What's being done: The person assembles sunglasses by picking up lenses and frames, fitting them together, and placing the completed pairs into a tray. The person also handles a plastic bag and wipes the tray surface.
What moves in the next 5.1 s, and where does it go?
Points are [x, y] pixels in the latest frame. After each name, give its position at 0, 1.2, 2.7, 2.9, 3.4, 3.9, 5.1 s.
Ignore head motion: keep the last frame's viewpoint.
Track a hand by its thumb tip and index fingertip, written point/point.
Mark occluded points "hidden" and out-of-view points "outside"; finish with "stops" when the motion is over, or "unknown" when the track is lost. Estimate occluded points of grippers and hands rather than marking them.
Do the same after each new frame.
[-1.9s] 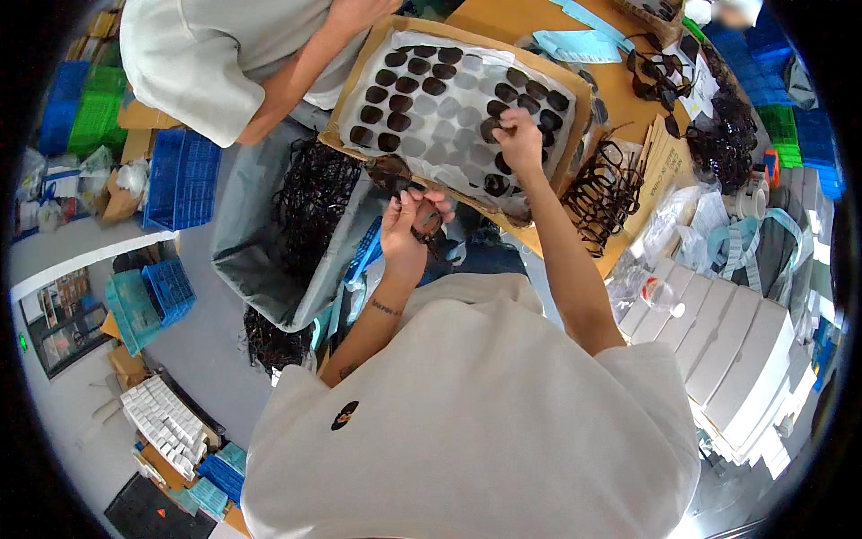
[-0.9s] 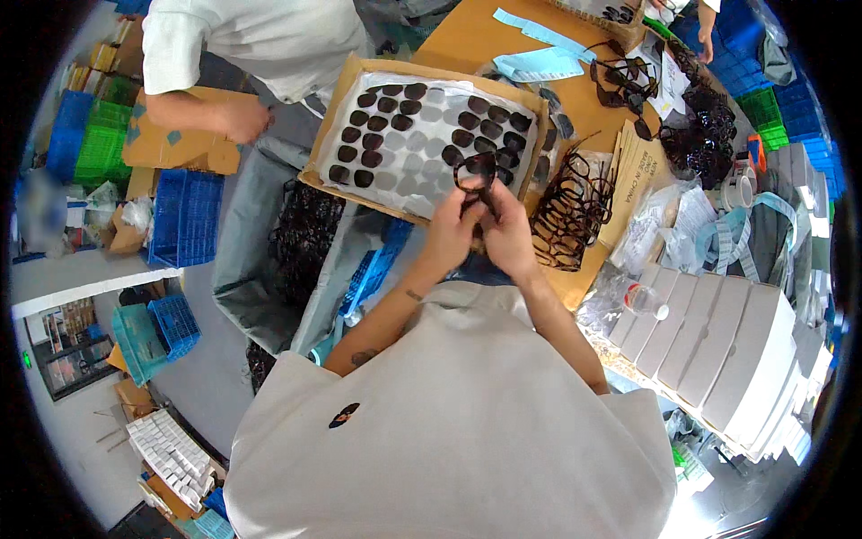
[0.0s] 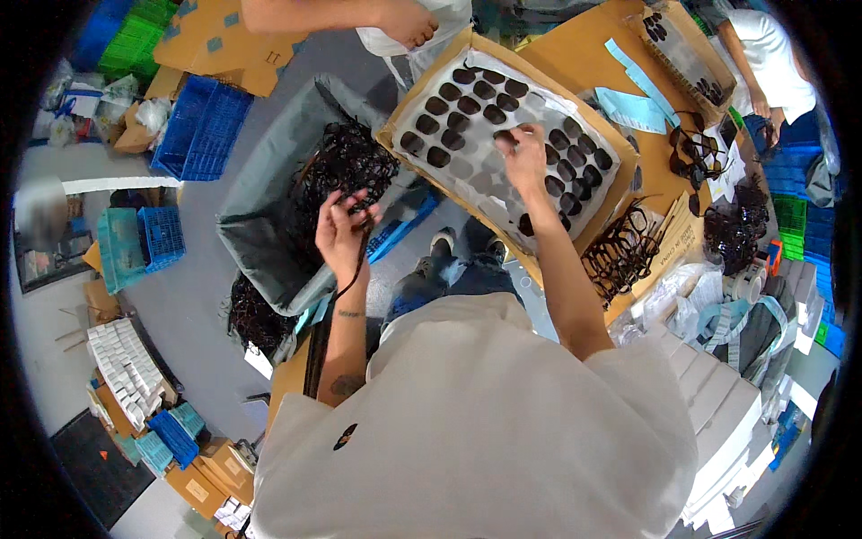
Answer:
tortoiseshell sunglasses frame: [353, 216] [407, 236] hidden hidden hidden hidden hidden
tortoiseshell sunglasses frame: hidden hidden [682, 159] [691, 148] [655, 237] [536, 257] [437, 215]
dark sunglass lens: [505, 139] [490, 115] hidden hidden hidden hidden hidden
dark sunglass lens: hidden hidden hidden hidden hidden [536, 273] [526, 191]
dark sunglass lens: hidden hidden hidden hidden hidden [544, 236] [437, 189]
left hand: [336, 207]/[344, 193] [399, 219]/[404, 208] [609, 259]/[618, 239] [620, 266]/[627, 243] [620, 230]/[622, 211] [542, 262]/[552, 248] [433, 211]/[443, 222]
right hand: [502, 145]/[508, 132] [477, 137]/[490, 123] [658, 154]/[660, 155] [676, 153]/[682, 152] [671, 255]/[666, 248] [532, 266]/[532, 251] [525, 184]/[545, 173]

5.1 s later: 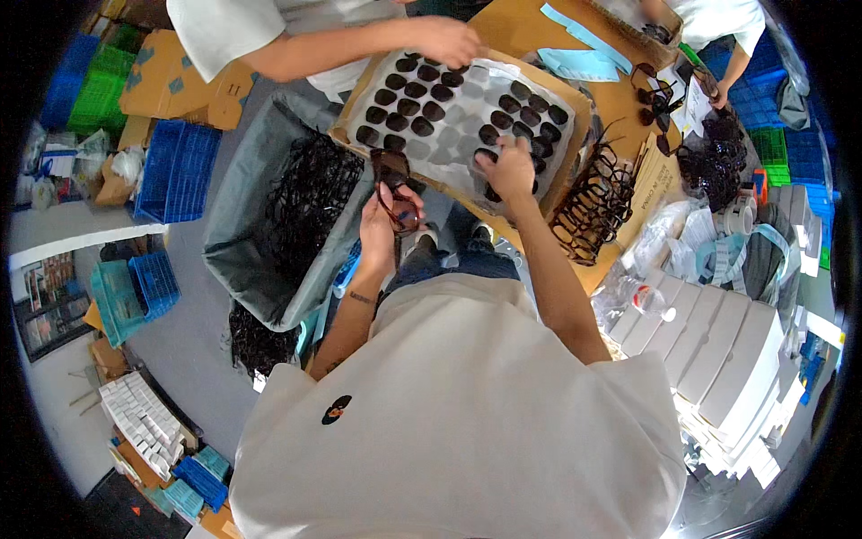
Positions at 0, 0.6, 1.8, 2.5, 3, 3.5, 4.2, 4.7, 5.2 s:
tortoiseshell sunglasses frame: [396, 193] [515, 185] [285, 254] [376, 209] [612, 173] hidden hidden hidden hidden
stack of tortoiseshell frames: [593, 205] [593, 205] [593, 205] [593, 205] [593, 205] [588, 206] [629, 204] [575, 217] [291, 268]
dark sunglass lens: [392, 168] [516, 211] [450, 133] hidden hidden hidden hidden hidden hidden
left hand: [392, 191]/[404, 199] [499, 168]/[513, 162] [280, 243]/[294, 239] [370, 193]/[377, 179] [588, 249]/[595, 204] [565, 243]/[559, 252] [622, 224]/[625, 221] [554, 241]/[545, 199] [273, 275]/[271, 271]
right hand: [483, 152]/[500, 137] [501, 217]/[497, 192] [440, 139]/[451, 129] [469, 151]/[481, 142] [633, 150]/[633, 149] [600, 198]/[596, 189] [635, 214]/[615, 183] [560, 269]/[570, 221] [281, 264]/[283, 257]

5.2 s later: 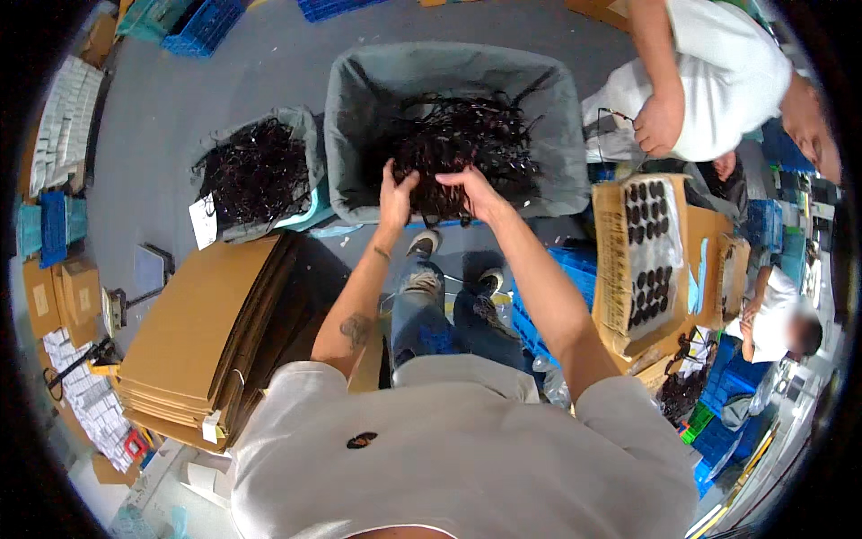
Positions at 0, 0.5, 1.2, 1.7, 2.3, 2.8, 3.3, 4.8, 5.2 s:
tortoiseshell sunglasses frame: hidden hidden [670, 370] [677, 365] [635, 327] [629, 329] [639, 275] [644, 327] [641, 336]
dark sunglass lens: hidden hidden hidden hidden [649, 353] [640, 353] [655, 321] hidden hidden
dark sunglass lens: hidden hidden hidden hidden [665, 333] [660, 330] [671, 270] [659, 345] [653, 352]
left hand: [415, 171]/[399, 159] [396, 212]/[388, 194] [605, 315]/[603, 312] [661, 341]/[654, 333] [672, 337]/[665, 341] [656, 344]/[657, 336] [670, 284]/[665, 285] [663, 334]/[666, 334] [666, 343]/[660, 344]
right hand: [441, 176]/[439, 171] [425, 228]/[426, 210] [679, 376]/[681, 383] [681, 378]/[678, 374] [643, 358]/[650, 351] [639, 343]/[658, 327] [657, 331]/[658, 322] [659, 339]/[660, 333] [649, 347]/[650, 339]

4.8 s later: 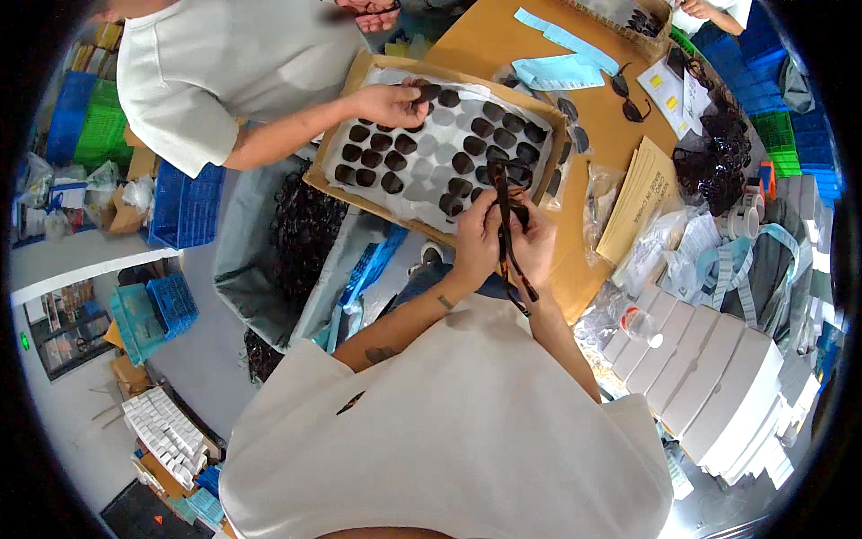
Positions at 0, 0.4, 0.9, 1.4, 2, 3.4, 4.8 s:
tortoiseshell sunglasses frame: [508, 202] [530, 205] [550, 214] [513, 206] [392, 242] [388, 237] [573, 241]
dark sunglass lens: [516, 216] [530, 223] [547, 233] [547, 208] [485, 129] [464, 119] hidden
left hand: [498, 205]/[507, 198] [523, 203]/[532, 203] [551, 220]/[554, 205] [514, 199]/[518, 202] [392, 233]/[400, 233] [387, 232]/[397, 220] [621, 182]/[634, 157]
right hand: [507, 211]/[503, 202] [522, 221]/[518, 211] [538, 231]/[533, 211] [542, 213]/[535, 198] [488, 136]/[497, 128] [461, 131]/[468, 119] unknown

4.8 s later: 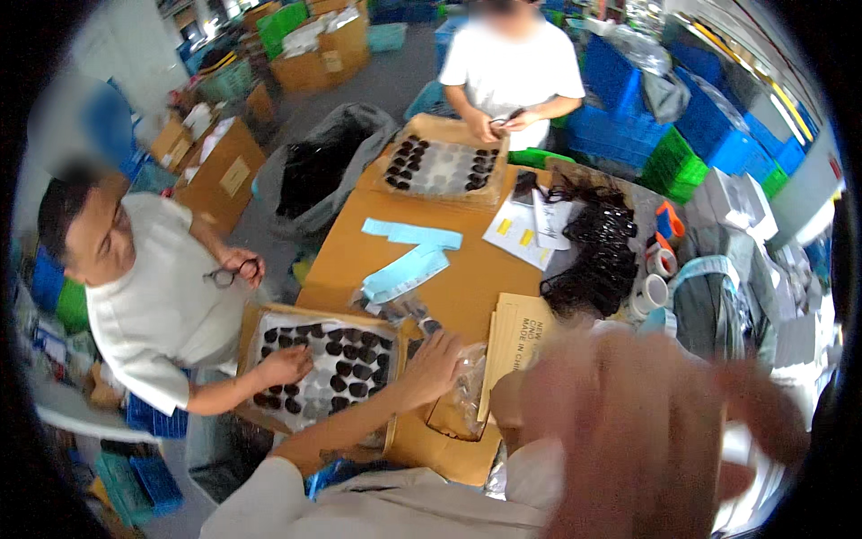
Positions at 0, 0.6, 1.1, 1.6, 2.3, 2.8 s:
left hand: [459, 363]/[464, 336] [492, 450]/[500, 440] [487, 473]/[490, 467] [490, 500]/[495, 492] [428, 531]/[430, 529] [427, 508]/[417, 514]
right hand: [579, 381]/[540, 263] [445, 208]/[433, 177] [428, 265]/[427, 261] [441, 266]/[446, 266] [458, 260]/[458, 255] [463, 220]/[461, 208]

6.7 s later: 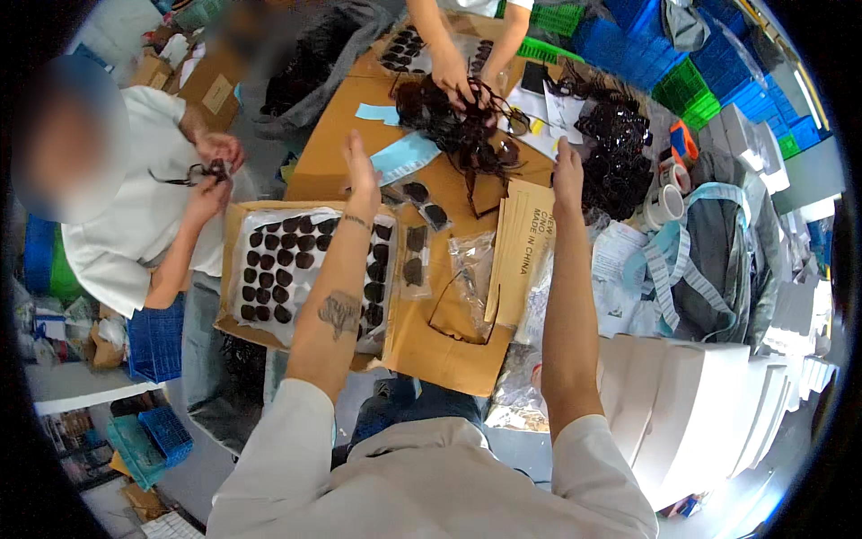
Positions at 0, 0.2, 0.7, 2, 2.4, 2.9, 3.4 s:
tangled bunch of sunglasses: [458, 124] [472, 142] [459, 146] stops
tortoiseshell sunglasses frame: hidden hidden [451, 218] [352, 345] [286, 373] [287, 393] [279, 388]
dark sunglass lens: hidden hidden hidden [364, 360] [360, 312] [341, 278] [344, 275]
left hand: [356, 128]/[347, 137] [423, 121]/[416, 127] [439, 207]/[425, 196] [349, 351]/[358, 337] [287, 370]/[300, 379] [286, 392]/[301, 400] [279, 385]/[294, 393]
right hand: [561, 140]/[557, 148] [540, 140]/[530, 149] [472, 216]/[478, 210] [362, 354]/[355, 343] [352, 317]/[358, 305] [337, 288]/[342, 270] [340, 279]/[344, 270]

